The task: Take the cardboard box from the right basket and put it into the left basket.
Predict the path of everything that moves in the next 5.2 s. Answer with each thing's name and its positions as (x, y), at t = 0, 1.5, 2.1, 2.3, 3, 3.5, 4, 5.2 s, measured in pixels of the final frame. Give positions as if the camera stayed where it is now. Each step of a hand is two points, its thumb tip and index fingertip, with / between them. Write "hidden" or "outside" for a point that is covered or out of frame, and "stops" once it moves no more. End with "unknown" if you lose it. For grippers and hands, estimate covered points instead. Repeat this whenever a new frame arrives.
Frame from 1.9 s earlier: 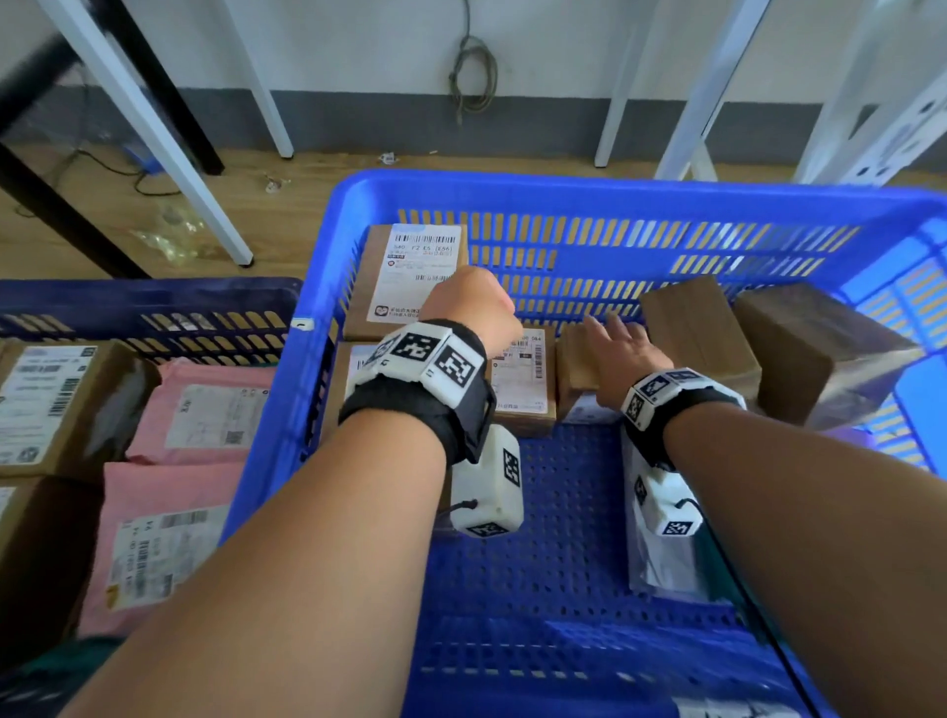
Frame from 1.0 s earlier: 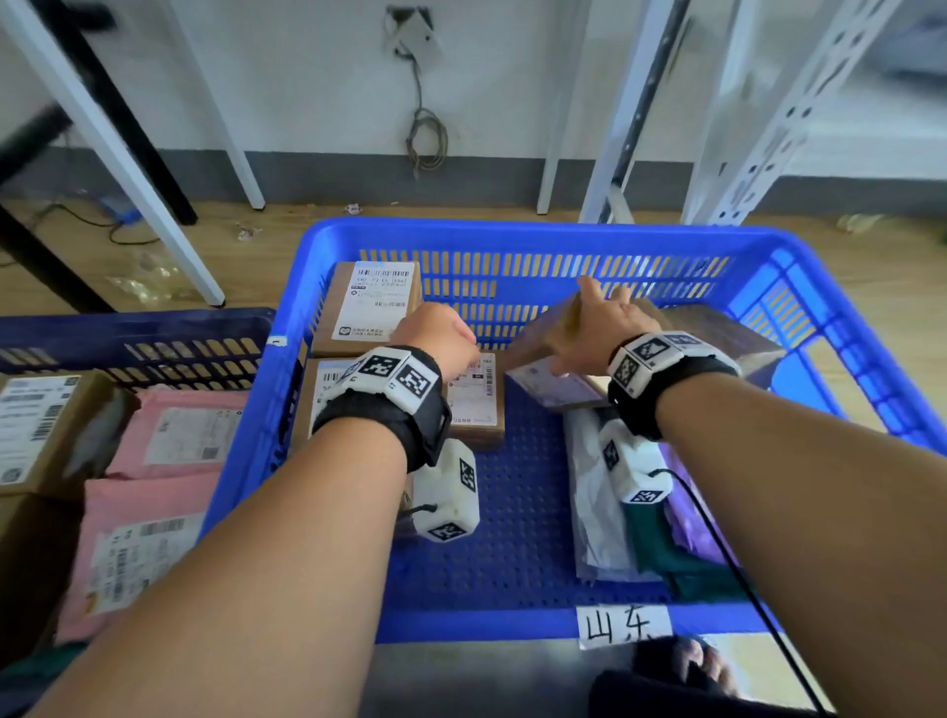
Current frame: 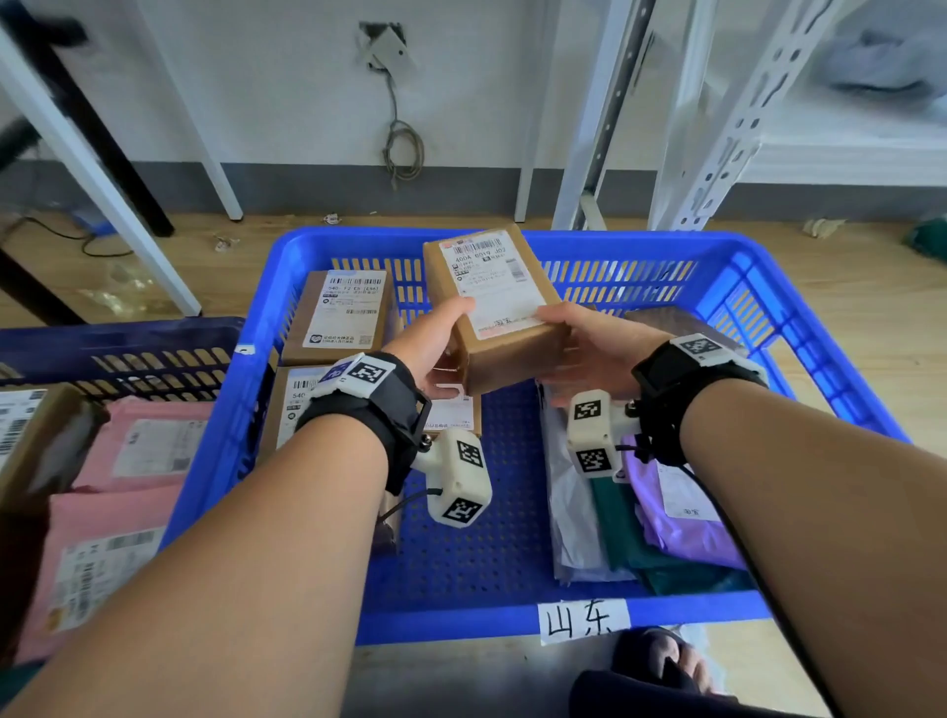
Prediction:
small cardboard box with white label: (493, 306) (408, 365) (415, 380) stops
brown cardboard box with red-marked label: (621, 321) (621, 321) (621, 321) (621, 321) (573, 342) (559, 352) (536, 335) (528, 352)
left hand: (479, 301)/(476, 328) (368, 333)/(383, 311) (425, 331)/(443, 330) (457, 352)/(469, 352) (466, 375)/(477, 363) (471, 404)/(474, 319) (500, 392)/(483, 272) (478, 275)/(465, 321)
right hand: (528, 318)/(530, 340) (460, 367)/(461, 392) (548, 356)/(540, 359) (549, 381)/(573, 351) (551, 393)/(584, 353) (563, 294)/(586, 320) (554, 284)/(572, 312) (558, 300)/(543, 319)

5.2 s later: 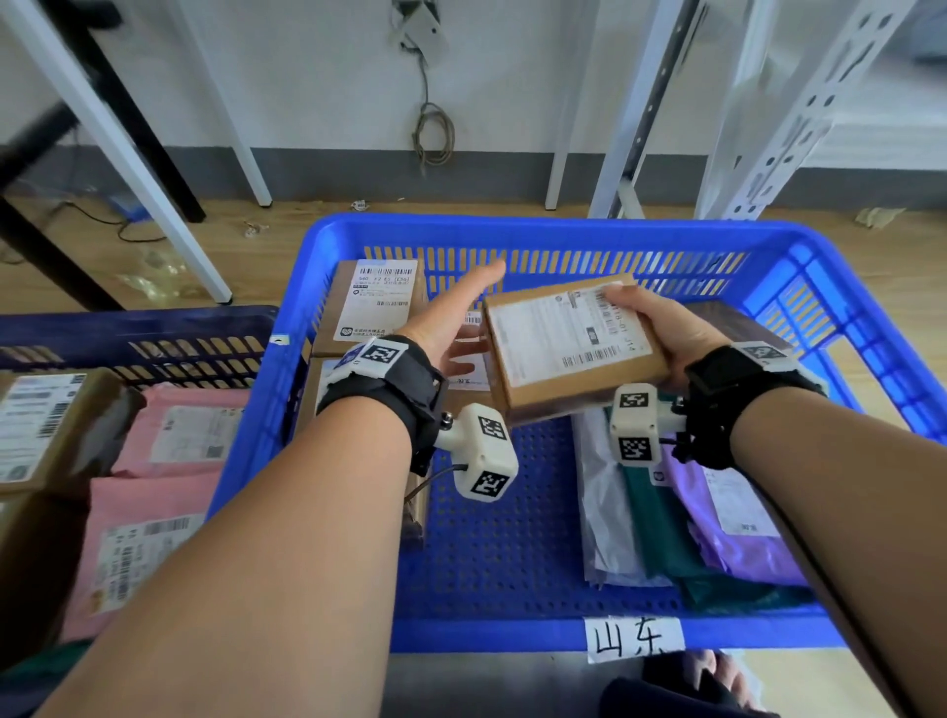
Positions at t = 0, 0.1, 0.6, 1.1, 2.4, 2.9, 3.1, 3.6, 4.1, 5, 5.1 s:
brown cardboard box with red-marked label: (571, 348) (562, 351) (539, 293) (493, 313) (473, 306) stops
glossy taped cardboard box: (735, 326) (735, 326) (735, 326) (735, 326) (735, 326) (735, 326) (735, 326) (735, 326) (726, 357) (693, 305) (668, 304)
left hand: (522, 266)/(503, 313) (525, 298)/(517, 335) (503, 266)/(499, 304) (410, 305)/(425, 287) (399, 314)/(418, 296) (427, 322)/(448, 310) (484, 325)/(502, 312) (567, 356)/(582, 340) (576, 350)/(587, 338) (545, 320)/(557, 305) (543, 329)/(538, 285)
right hand: (603, 293)/(586, 313) (592, 296)/(575, 317) (564, 285)/(556, 309) (519, 283)/(522, 316) (481, 426)/(484, 424) (552, 390)/(553, 397) (608, 360)/(610, 368) (696, 379)/(721, 338) (707, 372)/(760, 354) (689, 281)/(746, 266) (680, 254)/(708, 268)

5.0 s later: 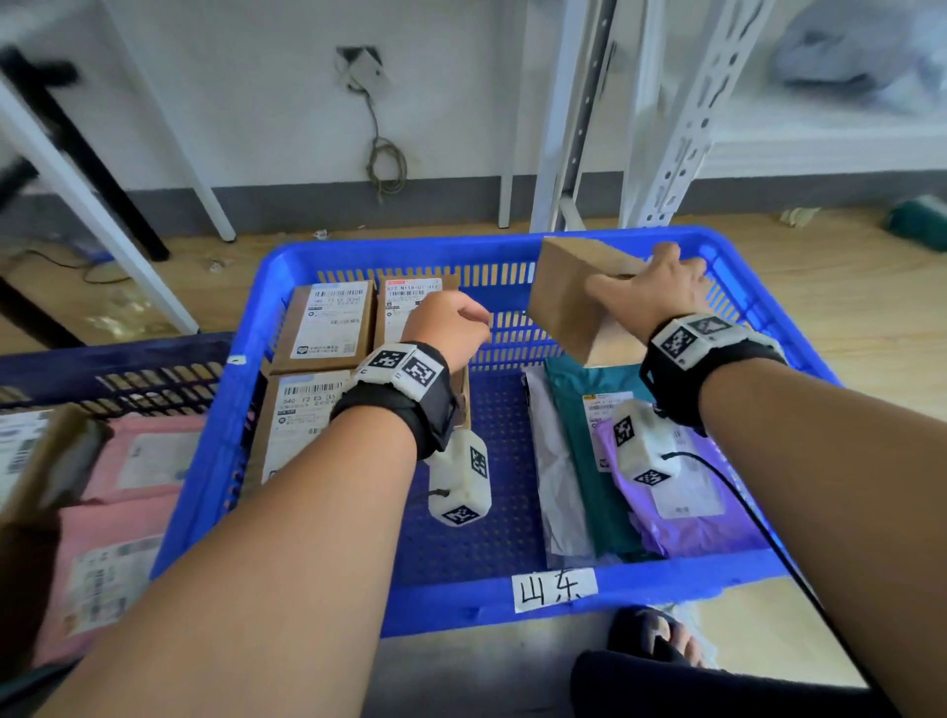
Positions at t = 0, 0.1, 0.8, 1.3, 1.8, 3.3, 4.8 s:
glossy taped cardboard box: (587, 301) (562, 300) (523, 274) (526, 308) (531, 269) (447, 482) (429, 479)
left hand: (478, 325)/(489, 311) (477, 333)/(471, 295) (521, 306)/(466, 255) (508, 281)/(489, 277) (489, 250)/(467, 263) (361, 354)/(369, 338) (345, 348)/(357, 335)
right hand: (599, 282)/(649, 265) (583, 259)/(617, 270) (585, 201)/(586, 251) (533, 204)/(541, 218) (570, 219)/(557, 248) (448, 492)/(467, 493) (449, 470)/(449, 478)

